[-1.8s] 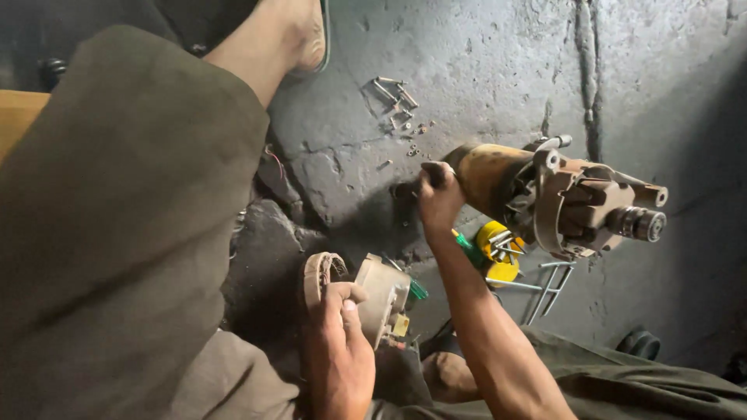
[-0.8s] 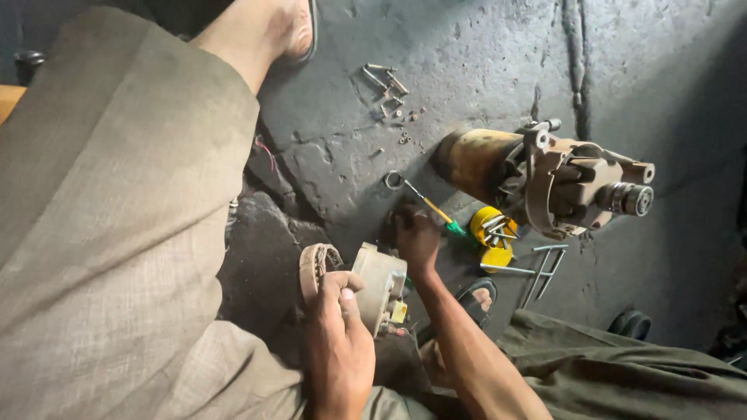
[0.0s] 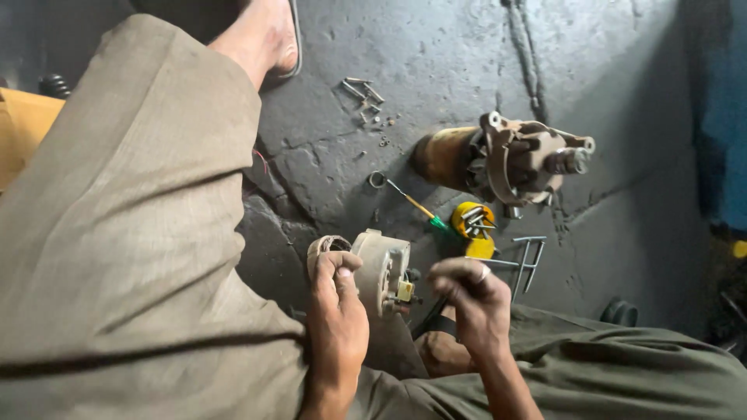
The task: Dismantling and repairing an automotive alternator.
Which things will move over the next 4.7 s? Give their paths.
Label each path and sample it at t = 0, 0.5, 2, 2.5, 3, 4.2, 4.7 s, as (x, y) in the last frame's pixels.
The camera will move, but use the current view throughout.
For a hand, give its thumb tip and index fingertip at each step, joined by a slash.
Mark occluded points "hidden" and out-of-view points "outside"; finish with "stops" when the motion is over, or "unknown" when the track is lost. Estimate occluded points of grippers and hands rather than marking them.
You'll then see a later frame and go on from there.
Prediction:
grey alternator rear housing: (382, 272) (379, 292) (389, 288) (383, 271) (379, 259) (399, 279) (392, 271)
copper-wound stator ring: (327, 257) (322, 275) (334, 269) (337, 249) (331, 240) hidden (343, 252)
left hand: (341, 267)/(352, 263) (345, 281)/(354, 278) (348, 279)/(357, 274) (336, 265)/(350, 262) (338, 256)/(351, 253) (360, 263)/(373, 262) (351, 259)/(363, 257)
right hand: (441, 274)/(443, 261) (411, 325)/(398, 316) (478, 262)/(470, 256) (382, 225)/(383, 222) (391, 207)/(394, 202) (425, 301)/(424, 302) (423, 262)/(420, 250)

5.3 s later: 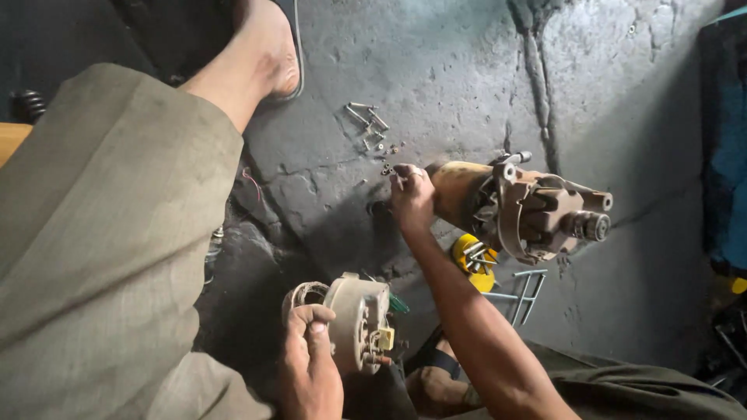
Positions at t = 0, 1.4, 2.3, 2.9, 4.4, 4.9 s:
grey alternator rear housing: (358, 323) (374, 359) (377, 368) stops
copper-wound stator ring: (303, 306) (310, 334) (323, 336) (328, 334) hidden hidden
left hand: (319, 324)/(331, 317) (329, 346)/(340, 343) (340, 352)/(350, 348) stops
right hand: (395, 177)/(398, 169) (431, 366)/(432, 355) (399, 399)/(398, 385) (402, 391)/(404, 378) (407, 401)/(412, 393) (402, 385)/(412, 385)

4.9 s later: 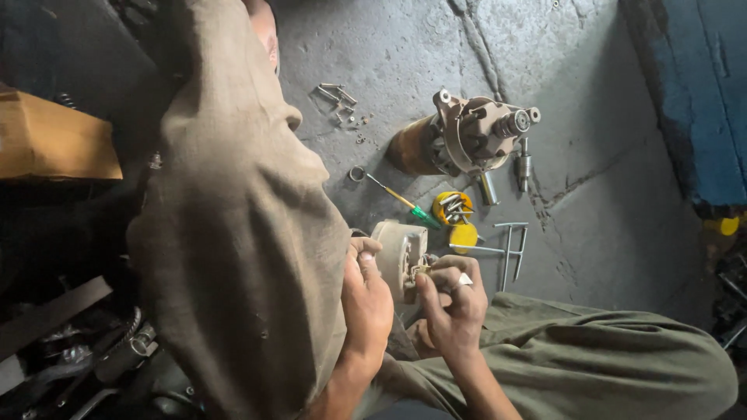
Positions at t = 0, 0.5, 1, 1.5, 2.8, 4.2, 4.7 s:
grey alternator rear housing: (399, 259) (400, 260) (399, 258) (401, 261) (400, 259) (384, 244) (415, 239)
left hand: (368, 251)/(377, 248) (370, 251)/(377, 249) (368, 252)/(376, 248) (370, 252)/(377, 248) (370, 250)/(377, 246) (352, 236)/(360, 234) (381, 226)/(390, 223)
right hand: (423, 280)/(430, 276) (421, 281)/(428, 273) (417, 282)/(424, 275) (417, 279)/(424, 278) (424, 280)/(424, 277) (394, 293)/(403, 266) (452, 271)/(467, 263)

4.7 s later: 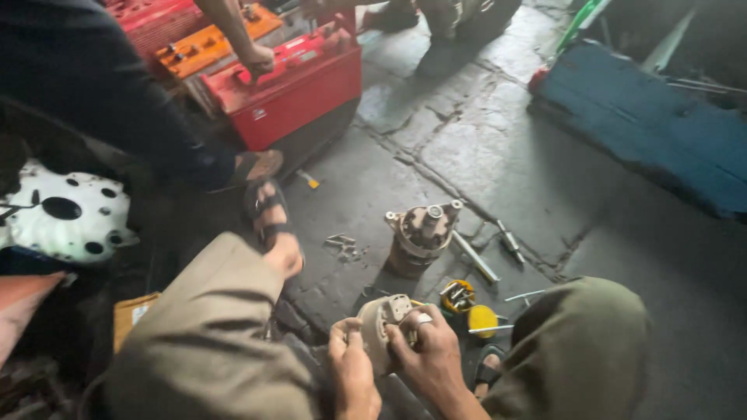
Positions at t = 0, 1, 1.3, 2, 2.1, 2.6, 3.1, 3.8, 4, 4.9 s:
grey alternator rear housing: (385, 327) (381, 324) (377, 324) (376, 327) (377, 327) (377, 329) (378, 330) (375, 329) (381, 332) (444, 335)
copper-wound stator ring: hidden hidden hidden hidden hidden hidden hidden hidden (350, 330) (372, 296)
left hand: (355, 326)/(361, 322) (348, 341)/(347, 335) (344, 343)/(343, 336) (345, 343)/(343, 337) (345, 343)/(343, 337) (344, 344)/(343, 338) (346, 344)/(343, 340) (344, 342)/(341, 336) (348, 342)/(343, 336) (424, 345)/(414, 320)
right hand: (391, 332)/(404, 324) (369, 356)/(372, 339) (368, 352)/(366, 335) (369, 356)/(373, 338) (370, 354)/(372, 344) (370, 355)/(381, 341) (370, 355)/(379, 343) (382, 360)/(381, 329) (426, 313)/(423, 294) (441, 342)/(451, 308)

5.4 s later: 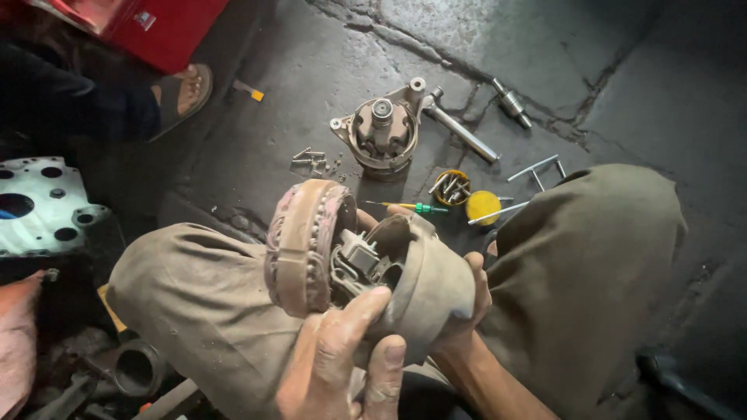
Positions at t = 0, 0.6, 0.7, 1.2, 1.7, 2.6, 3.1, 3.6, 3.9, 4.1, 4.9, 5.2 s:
grey alternator rear housing: (425, 286) (396, 277) (400, 278) (399, 273) (398, 277) (370, 284) (400, 306) (389, 294) (356, 292) (376, 300) (406, 278) (408, 292)
copper-wound stator ring: (308, 247) (305, 241) (306, 243) (309, 238) (310, 244) (285, 265) (284, 319) (281, 318) (259, 333) (276, 345) (357, 332) (406, 357)
left hand: (398, 333)/(374, 291) (428, 337)/(401, 301) (424, 330)/(396, 300) (419, 323)/(392, 298) (426, 322)/(385, 324) (353, 340)/(309, 287) (291, 380)/(267, 236) (331, 340)/(257, 255) (332, 354)/(234, 291) (345, 370)/(250, 312) (404, 386)/(372, 355) (268, 337)/(299, 249)
right hand: (486, 255)/(394, 215) (460, 248)/(380, 212) (460, 248)/(388, 217) (457, 250)/(403, 227) (456, 252)/(404, 236) (422, 247)/(353, 228) (427, 248)/(354, 251) (420, 237)/(358, 232) (438, 304)/(370, 224) (408, 314)/(389, 243) (429, 295)/(426, 252) (442, 294)/(434, 258)

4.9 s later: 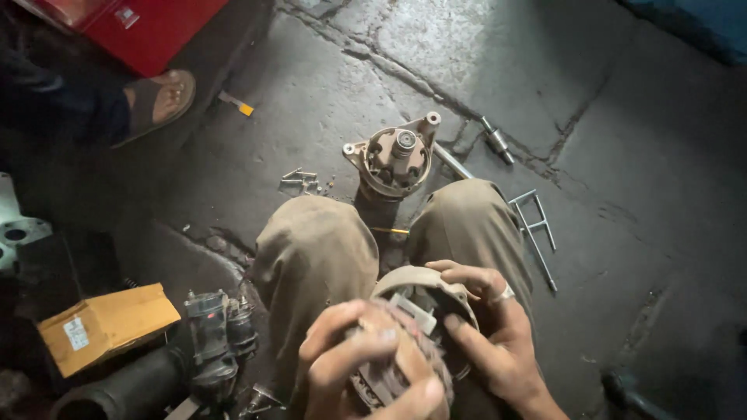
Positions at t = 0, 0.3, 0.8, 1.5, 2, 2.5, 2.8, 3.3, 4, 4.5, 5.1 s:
grey alternator rear housing: (425, 303) (427, 317) (446, 302) (459, 301) (476, 329) (494, 338) (471, 330) (431, 252) (423, 268) (417, 282) (434, 265)
copper-wound stator ring: (394, 359) (429, 384) (481, 325) (491, 395) outside outside outside (436, 306) (414, 341) (444, 352) (441, 355)
left hand: (441, 415)/(418, 384) (313, 366)/(330, 272) (388, 280)/(444, 246) (447, 254)/(452, 266) (451, 266)/(453, 281) (506, 303)/(492, 263) (499, 295)/(489, 279) (470, 225)/(463, 208) (455, 248)/(447, 234) (465, 231)/(438, 241) (466, 229)/(445, 242)
right hand: (450, 321)/(447, 279) (464, 321)/(456, 285) (483, 253)/(456, 246) outside/(482, 335) outside outside outside (468, 323)/(437, 302) (451, 364)/(433, 328) (468, 294)/(455, 274) (468, 295)/(466, 277)

